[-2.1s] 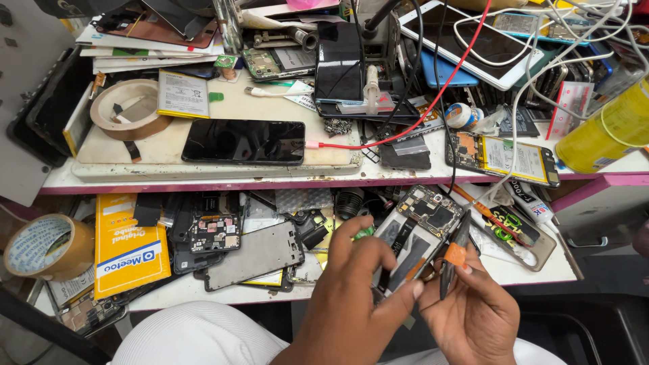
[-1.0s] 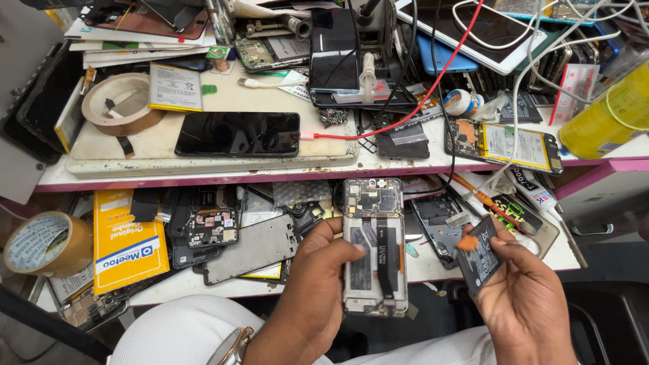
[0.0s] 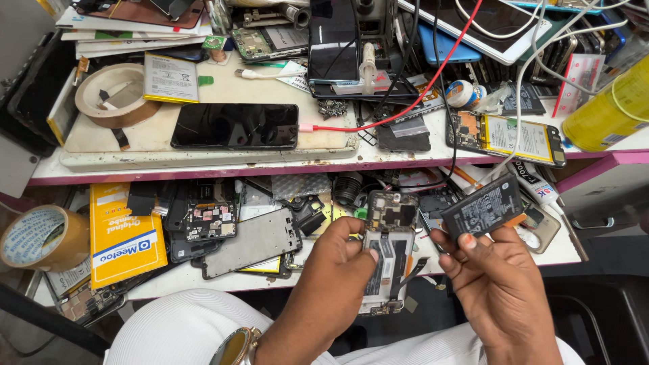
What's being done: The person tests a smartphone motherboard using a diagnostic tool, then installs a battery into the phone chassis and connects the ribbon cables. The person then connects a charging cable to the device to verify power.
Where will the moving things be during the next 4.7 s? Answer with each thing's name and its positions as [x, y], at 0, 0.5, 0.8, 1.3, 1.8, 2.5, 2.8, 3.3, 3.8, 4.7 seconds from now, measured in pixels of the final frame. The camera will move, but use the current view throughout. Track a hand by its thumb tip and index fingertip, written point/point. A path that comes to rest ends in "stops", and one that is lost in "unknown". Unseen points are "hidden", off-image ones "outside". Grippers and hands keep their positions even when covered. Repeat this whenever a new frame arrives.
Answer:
opened smartphone chassis: [388, 251] [386, 248] [378, 240] [376, 228] [377, 233] [373, 235] [374, 236] [365, 239] [371, 242] [382, 247]
black phone battery with orange tab: [483, 210] [431, 227] [417, 237] [407, 251] [388, 252] [387, 247] [381, 251] [369, 256] [374, 258] [382, 262]
left hand: [374, 252]/[375, 233] [374, 250]/[372, 229] [370, 244]/[369, 226] [363, 237]/[365, 217] [358, 233]/[367, 215] [353, 234]/[363, 217] [360, 237]/[363, 219] [364, 236]/[360, 217] [363, 253]/[362, 221] [376, 259]/[371, 224]
right hand: [470, 235]/[466, 221] [439, 246]/[420, 232] [430, 257]/[416, 231] [414, 263]/[407, 248] [411, 255]/[402, 243] [415, 253]/[413, 237] [406, 259]/[404, 242] [399, 274]/[394, 244] [405, 265]/[411, 233] [406, 261]/[407, 230]

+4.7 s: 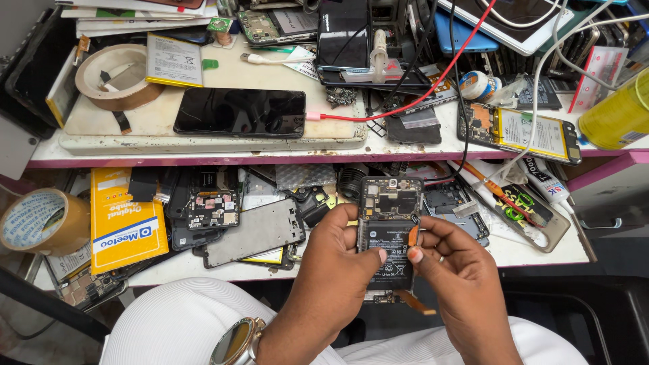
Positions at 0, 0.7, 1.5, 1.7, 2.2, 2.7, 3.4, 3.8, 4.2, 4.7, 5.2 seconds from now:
opened smartphone chassis: [389, 238] [396, 245] [404, 250] [404, 250] [399, 246] [395, 244] [414, 247] [416, 247] [415, 247] [414, 251] [407, 250]
black phone battery with orange tab: [389, 253] [394, 261] [398, 267] [398, 267] [381, 258] [374, 258] [386, 261] stops
left hand: [384, 250]/[380, 215] [388, 248]/[391, 226] [392, 257]/[398, 235] [393, 256]/[399, 234] [410, 253]/[396, 240] [404, 252]/[389, 229] [405, 260]/[396, 237] [409, 261]/[401, 235] [409, 263]/[400, 241] [411, 266]/[402, 240] [411, 258]/[400, 243]
right hand: [414, 253]/[415, 222] [427, 247]/[422, 225] [435, 245]/[436, 231] [433, 245]/[436, 229] [425, 255]/[432, 234] [421, 263]/[430, 237] [427, 260]/[437, 233] [427, 261]/[436, 237] [426, 261]/[436, 237] [429, 263]/[436, 239] [422, 264]/[423, 239]

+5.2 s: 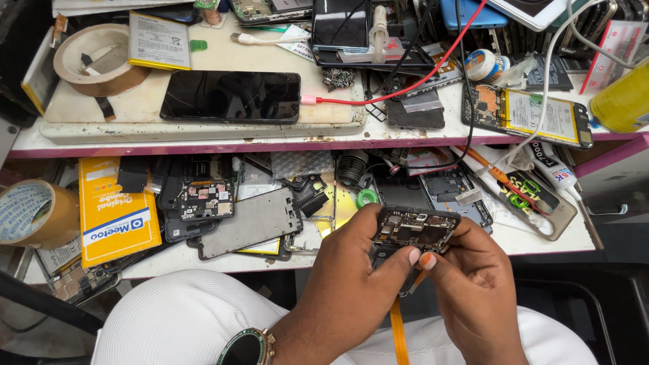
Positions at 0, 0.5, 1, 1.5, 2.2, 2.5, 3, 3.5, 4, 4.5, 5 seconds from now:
opened smartphone chassis: [410, 241] [416, 243] [440, 248] [414, 244] [415, 247] [414, 245] [418, 244] [417, 246] stops
black phone battery with orange tab: [386, 257] [390, 259] [431, 265] [406, 260] [404, 261] [402, 260] [404, 257] [401, 260] [399, 262] stops
left hand: [415, 251]/[403, 235] [420, 258]/[413, 236] [411, 318]/[406, 215] [411, 271]/[394, 220] [404, 276]/[390, 229] [404, 276]/[388, 230] [402, 277]/[388, 248] [398, 278]/[382, 261] [397, 278]/[383, 261] [397, 278]/[387, 250] [393, 279]/[383, 256]
right hand: [425, 256]/[426, 229] [439, 256]/[437, 235] [470, 240]/[462, 220] [451, 235]/[439, 217] [435, 239]/[433, 217] [434, 240]/[432, 216] [434, 242]/[440, 210] [427, 254]/[439, 211] [427, 254]/[440, 216] [423, 253]/[434, 220] [410, 258]/[423, 224]

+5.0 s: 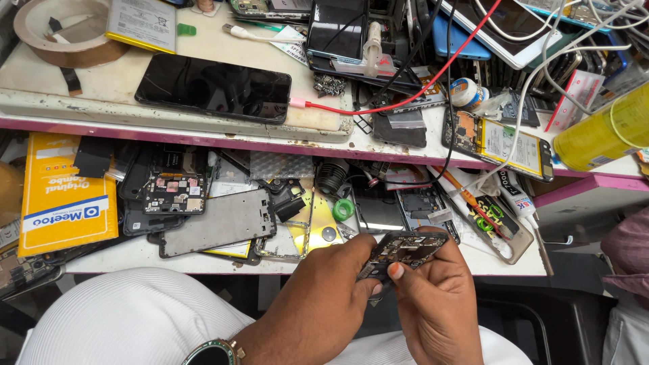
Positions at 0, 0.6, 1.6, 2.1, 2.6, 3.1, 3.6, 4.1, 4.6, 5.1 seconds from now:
opened smartphone chassis: [398, 260] [400, 260] [397, 258] [397, 258] [394, 258] [391, 259] [372, 240] [350, 216] [350, 213] [347, 207]
black phone battery with orange tab: [378, 271] [378, 272] [382, 269] [382, 269] [384, 271] [382, 274] [376, 254] [360, 227] [363, 223] [361, 218]
white charging cable: [518, 124] [518, 124] [518, 124] [518, 124] [518, 124] [518, 124] [518, 124] [533, 135] [557, 149] [554, 150]
left hand: [377, 287]/[368, 264] [376, 288]/[374, 262] [377, 284]/[371, 257] [377, 284]/[372, 253] [377, 283]/[372, 250] [376, 283]/[372, 249] [373, 249]/[361, 204] [337, 214]/[290, 169] [331, 209]/[287, 172] [337, 209]/[283, 169]
right hand: [393, 267]/[408, 235] [392, 268]/[408, 243] [404, 264]/[404, 238] [406, 262]/[403, 235] [415, 262]/[400, 221] [414, 262]/[400, 222] [439, 225]/[457, 192] [438, 267]/[460, 243] [438, 271]/[452, 266] [439, 266]/[447, 261]

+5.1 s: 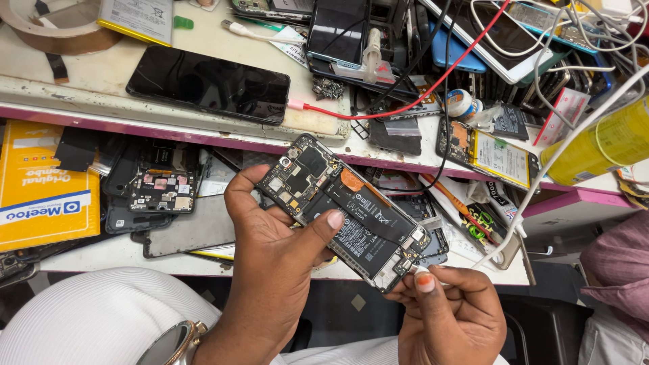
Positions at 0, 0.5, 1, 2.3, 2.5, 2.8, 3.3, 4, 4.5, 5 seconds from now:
opened smartphone chassis: [343, 212] [342, 212] [342, 209] [310, 193] [301, 192] [299, 191] [295, 191] [322, 198] [353, 226] [392, 268]
black phone battery with orange tab: [357, 224] [357, 224] [356, 221] [328, 212] [319, 211] [317, 210] [312, 211] [334, 213] [374, 247] [415, 277]
white charging cable: [548, 167] [550, 166] [548, 165] [591, 129] [590, 118] [601, 116] [573, 118] [552, 140] [565, 147] [566, 141]
left hand: [333, 214]/[278, 169] [331, 216]/[274, 168] [331, 215]/[274, 164] [363, 258]/[364, 228] [359, 257]/[355, 229] [354, 258]/[349, 234] [347, 262]/[344, 242] [374, 262]/[374, 233] [388, 289]/[397, 255] [405, 331]/[420, 258]
right hand: [428, 274]/[436, 270] [427, 272]/[433, 268] [429, 270]/[434, 267] [396, 282]/[405, 273] [392, 281]/[403, 274] [390, 281]/[403, 275] [381, 283]/[392, 276] [404, 278]/[419, 256] [424, 270]/[415, 251] [462, 275]/[436, 244]

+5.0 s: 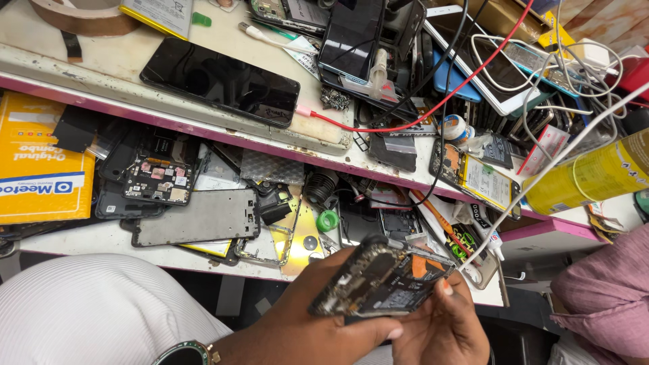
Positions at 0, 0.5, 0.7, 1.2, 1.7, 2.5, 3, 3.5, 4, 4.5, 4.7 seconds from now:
opened smartphone chassis: [383, 276] [357, 256] [354, 250] [355, 258] [417, 302] [422, 335] [421, 334] [423, 315] [389, 240] [386, 238] [380, 234]
black phone battery with orange tab: [406, 286] [379, 260] [374, 256] [373, 264] [439, 310] [451, 338] [453, 335] [448, 307] hidden hidden hidden
white charging cable: [548, 169] [520, 146] [542, 156] [565, 178] [575, 179] [588, 184] [583, 182] [551, 162] [526, 149] stops
left hand: [399, 335]/[414, 267] [391, 318]/[370, 221] [380, 283]/[365, 220] [378, 279]/[366, 230] [391, 311]/[388, 256] [395, 346]/[373, 305] [395, 334]/[377, 312] [395, 336]/[392, 305] [346, 242]/[353, 223] [353, 238]/[361, 228] [356, 237]/[360, 225]
right hand: [447, 287]/[424, 257] [474, 282]/[483, 259] [414, 276]/[445, 241] [396, 286]/[417, 274] [465, 309]/[471, 312] [487, 328]/[496, 318] [476, 322]/[486, 307] [447, 310]/[457, 293] [431, 268]/[428, 236] [433, 266]/[425, 245] [434, 264]/[422, 253]

